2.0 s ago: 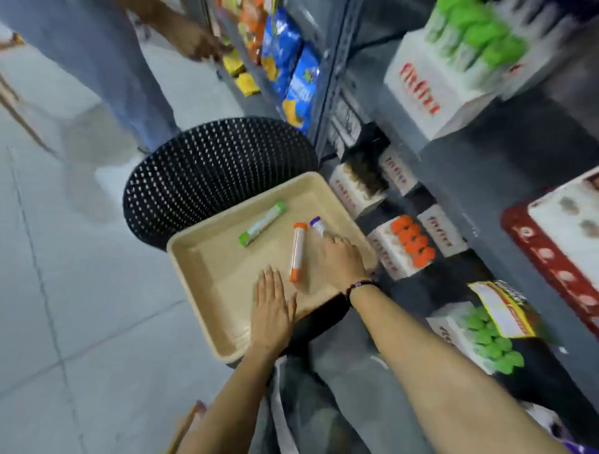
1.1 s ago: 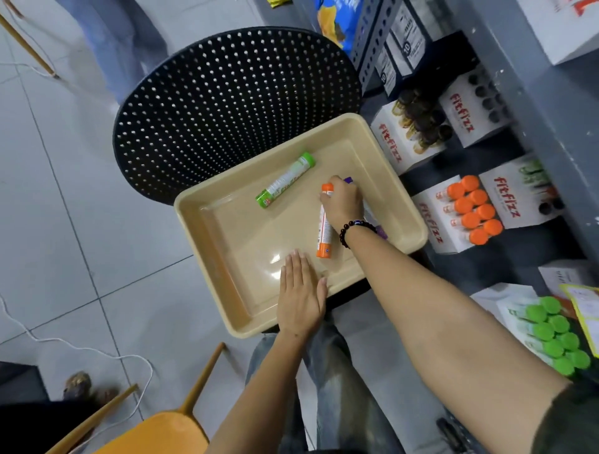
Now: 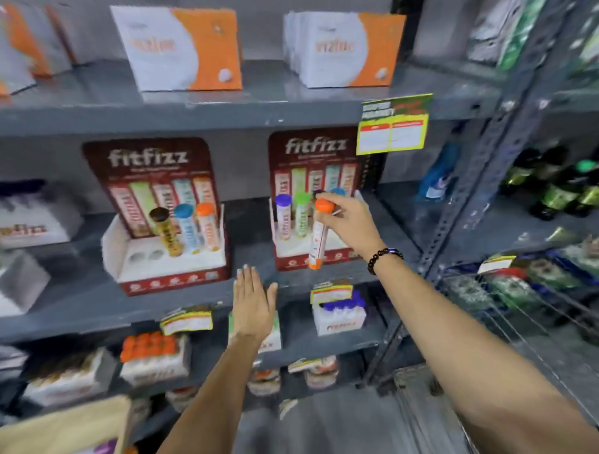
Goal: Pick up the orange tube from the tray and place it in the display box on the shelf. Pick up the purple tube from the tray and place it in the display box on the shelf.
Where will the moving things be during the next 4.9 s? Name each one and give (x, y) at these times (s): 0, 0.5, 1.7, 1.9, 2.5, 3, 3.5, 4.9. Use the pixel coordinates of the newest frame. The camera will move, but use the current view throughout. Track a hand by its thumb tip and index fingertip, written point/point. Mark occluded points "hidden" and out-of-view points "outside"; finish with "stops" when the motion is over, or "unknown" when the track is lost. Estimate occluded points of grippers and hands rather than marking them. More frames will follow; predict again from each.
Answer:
orange-capped tube: (319, 234) (367, 203) (361, 197) (360, 196) (358, 201) hidden hidden hidden
purple-capped tube: (98, 448) (98, 448) (98, 448) (98, 448) (98, 448) (98, 448) (98, 448) (81, 452)
left hand: (276, 280)/(251, 271) (282, 276)/(258, 263) (284, 276)/(259, 262) (284, 276)/(259, 262) (284, 276)/(259, 262) (276, 283)/(253, 270) (117, 416)/(106, 428) outside
right hand: (317, 217)/(317, 200) (359, 196)/(358, 181) (365, 188)/(352, 176) (362, 187)/(351, 174) (359, 196)/(345, 187) (325, 187)/(319, 166) (94, 319)/(73, 311) outside

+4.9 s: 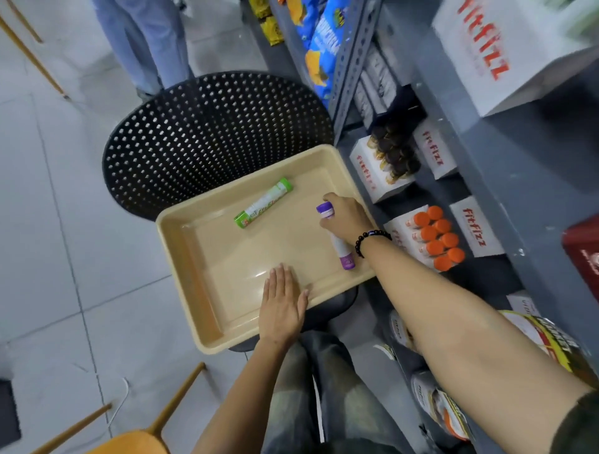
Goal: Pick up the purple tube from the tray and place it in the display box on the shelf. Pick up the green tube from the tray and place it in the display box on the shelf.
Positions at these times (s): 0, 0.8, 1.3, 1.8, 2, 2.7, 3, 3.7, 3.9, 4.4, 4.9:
purple-capped tube: (337, 237) outside outside outside outside outside outside outside stops
left hand: (304, 286)/(286, 274) (520, 242)/(478, 188) (548, 244)/(544, 187) (550, 247)/(549, 188) (551, 247)/(550, 188) (549, 246)/(549, 188) (551, 245)/(550, 188) (553, 246)/(550, 186) (515, 238)/(509, 180) (321, 239)/(297, 236) (286, 274)/(263, 269)
right hand: (327, 220)/(328, 208) outside outside outside outside outside outside outside outside (362, 136)/(353, 119) (305, 195)/(286, 181)

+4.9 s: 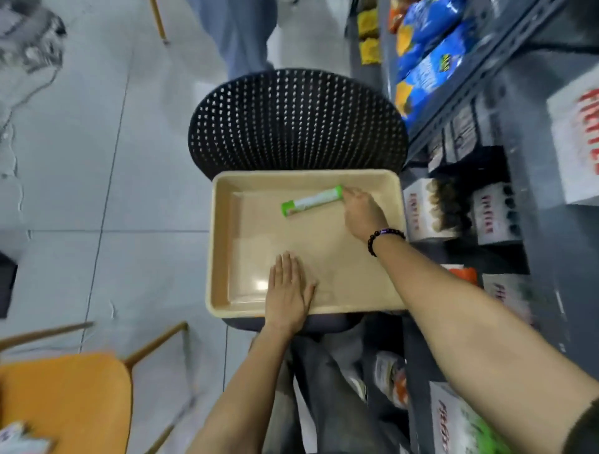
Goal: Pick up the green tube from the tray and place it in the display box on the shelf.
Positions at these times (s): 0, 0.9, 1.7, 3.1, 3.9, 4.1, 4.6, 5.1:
green-capped tube: (313, 200) (317, 214) outside outside outside outside outside outside
left hand: (313, 273)/(290, 260) (314, 276)/(293, 259) (511, 330)/(493, 278) outside outside outside outside outside
right hand: (357, 208)/(344, 189) (348, 216)/(337, 206) outside outside outside outside outside outside

